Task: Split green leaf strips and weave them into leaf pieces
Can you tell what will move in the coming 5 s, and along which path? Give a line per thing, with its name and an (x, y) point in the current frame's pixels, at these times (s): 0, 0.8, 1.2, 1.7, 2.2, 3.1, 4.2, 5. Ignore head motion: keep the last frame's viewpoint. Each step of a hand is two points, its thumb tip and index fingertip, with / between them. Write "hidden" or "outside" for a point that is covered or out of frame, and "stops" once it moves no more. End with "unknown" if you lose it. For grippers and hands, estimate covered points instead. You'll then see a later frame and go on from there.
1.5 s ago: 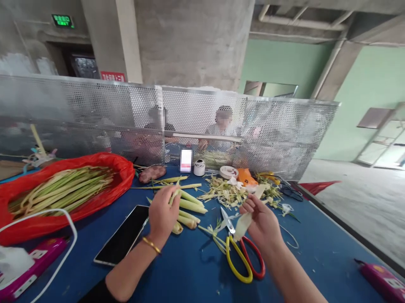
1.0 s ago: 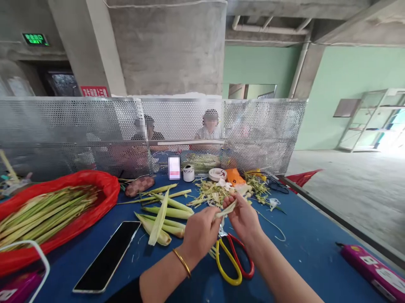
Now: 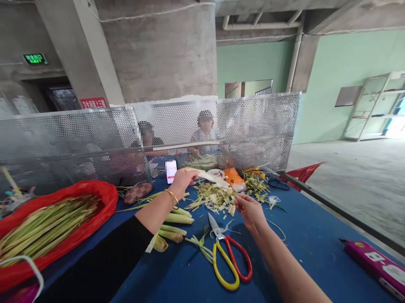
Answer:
pale husk leaf strip: (212, 178) (192, 200) (185, 199) (189, 201) (198, 209) (208, 186) (215, 180) (209, 199)
red and yellow handled scissors: (223, 242) (223, 242) (222, 243) (233, 212) (228, 208) (234, 202) (236, 204) (239, 215)
left hand: (200, 172)/(197, 174) (194, 184)/(191, 184) (194, 183)/(192, 186) (199, 184)/(200, 185) (211, 187)/(211, 188) (200, 174)/(200, 176) (203, 179)/(204, 182) (196, 196)/(193, 202)
right hand: (233, 194)/(237, 196) (243, 205)/(242, 198) (239, 263)/(227, 233) (229, 220)/(229, 208) (220, 215)/(223, 207) (236, 195)/(226, 199) (231, 196)/(227, 202) (242, 217)/(241, 213)

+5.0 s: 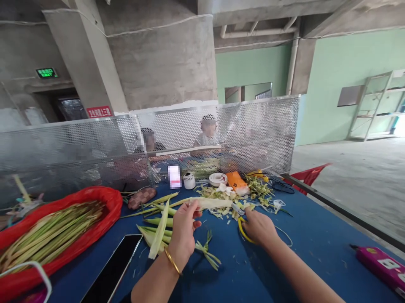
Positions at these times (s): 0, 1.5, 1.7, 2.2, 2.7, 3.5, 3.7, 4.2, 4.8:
pale husk leaf strip: (212, 204) (193, 228) (195, 231) (197, 233) (190, 234) (208, 261) (207, 260) (202, 262) (206, 262)
red and yellow handled scissors: (243, 219) (222, 233) stops
left hand: (199, 201)/(196, 207) (189, 222)/(192, 223) (191, 224)/(195, 226) (193, 224)/(195, 228) (182, 219)/(186, 225) (206, 234)/(209, 244) (207, 234)/(209, 242) (206, 236)/(206, 247) (207, 235)/(209, 245)
right hand: (246, 222)/(245, 217) (202, 240)/(208, 244) (202, 239)/(209, 244) (203, 238)/(210, 243) (198, 249)/(201, 249) (205, 231)/(209, 238) (205, 230)/(210, 239) (205, 236)/(212, 244) (227, 211)/(229, 209)

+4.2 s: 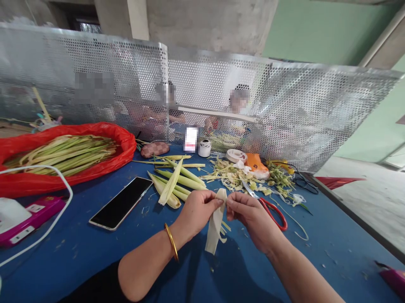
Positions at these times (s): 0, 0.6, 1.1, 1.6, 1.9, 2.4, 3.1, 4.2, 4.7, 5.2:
pale husk leaf strip: (216, 222) (219, 223) (229, 221) (239, 209) (239, 210) (221, 231) (215, 214) (218, 172) (224, 176) (224, 177)
red and yellow handled scissors: (262, 203) (262, 203) (262, 203) (262, 203) (262, 203) (262, 203) (262, 203) (281, 197) (281, 197) (280, 194)
left hand: (225, 200)/(221, 210) (227, 200)/(225, 209) (232, 218)/(230, 217) (236, 231)/(233, 228) (243, 241)/(238, 222) (236, 205)/(232, 204) (225, 200)/(224, 205) (229, 167)/(223, 172) (240, 172)/(231, 175) (235, 171)/(232, 173)
right hand: (226, 200)/(230, 210) (250, 184)/(250, 184) (234, 191)/(239, 203) (247, 182)/(248, 191) (246, 182)/(247, 192) (227, 200)/(229, 210) (240, 188)/(234, 193) (253, 196)/(249, 184) (249, 196)/(248, 191) (250, 190)/(248, 192)

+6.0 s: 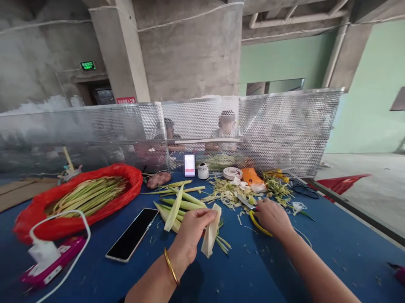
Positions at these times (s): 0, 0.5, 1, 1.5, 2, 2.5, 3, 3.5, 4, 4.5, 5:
pale husk leaf strip: (211, 231) (205, 235) (202, 230) (199, 230) (199, 232) (198, 231) (207, 239) (210, 246) (207, 249) (207, 249) (213, 247)
red and yellow handled scissors: (252, 211) (248, 211) (256, 205) (231, 225) (232, 227) (242, 210) (242, 211) (246, 213) stops
left hand: (219, 211)/(219, 216) (210, 214)/(213, 221) (207, 212)/(210, 218) (204, 212)/(207, 216) (208, 215)/(210, 219) (205, 212)/(207, 217) (211, 218)/(214, 221) (217, 222)/(216, 228) (215, 220)/(215, 228) (213, 216)/(213, 229) (216, 220)/(220, 223)
right hand: (257, 211)/(256, 209) (251, 214)/(252, 213) (257, 210)/(254, 198) (228, 236)/(225, 217) (228, 238)/(225, 229) (240, 211)/(241, 203) (236, 211)/(238, 208) (215, 220)/(219, 226) (220, 227)/(210, 222) (218, 236)/(210, 227) (216, 220)/(214, 222)

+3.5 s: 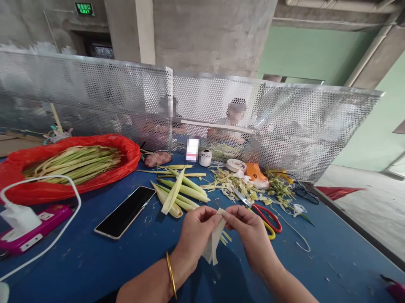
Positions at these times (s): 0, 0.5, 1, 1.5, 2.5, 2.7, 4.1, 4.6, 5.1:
right hand: (223, 212)/(224, 218) (228, 220)/(217, 213) (225, 229)/(216, 218) (224, 212)/(219, 213) (227, 216)/(222, 218) (228, 217)/(220, 217) (224, 214)/(219, 216) (224, 215)/(219, 218) (224, 217)/(222, 227)

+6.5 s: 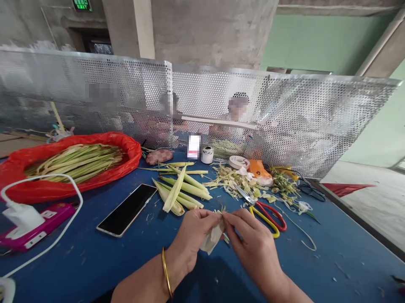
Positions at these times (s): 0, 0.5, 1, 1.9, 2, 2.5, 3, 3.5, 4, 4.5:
pale husk leaf strip: (213, 237) (215, 237) (219, 235) (218, 233) (218, 233) (221, 232) (222, 234) (221, 231) (217, 233) (216, 230)
left hand: (228, 212)/(221, 226) (225, 210)/(219, 223) (228, 212)/(229, 223) (225, 216)/(220, 222) (225, 217)/(220, 222) (226, 211)/(223, 221) (228, 213)/(226, 220) (229, 211)/(223, 221) (227, 216)/(216, 228) (223, 218)/(218, 226)
right hand: (229, 221)/(221, 219) (231, 227)/(218, 222) (227, 213)/(224, 215) (231, 222)/(220, 220) (230, 222)/(220, 220) (230, 218)/(219, 215) (228, 214)/(225, 218) (229, 215)/(223, 219) (230, 220)/(221, 220) (229, 224)/(220, 224)

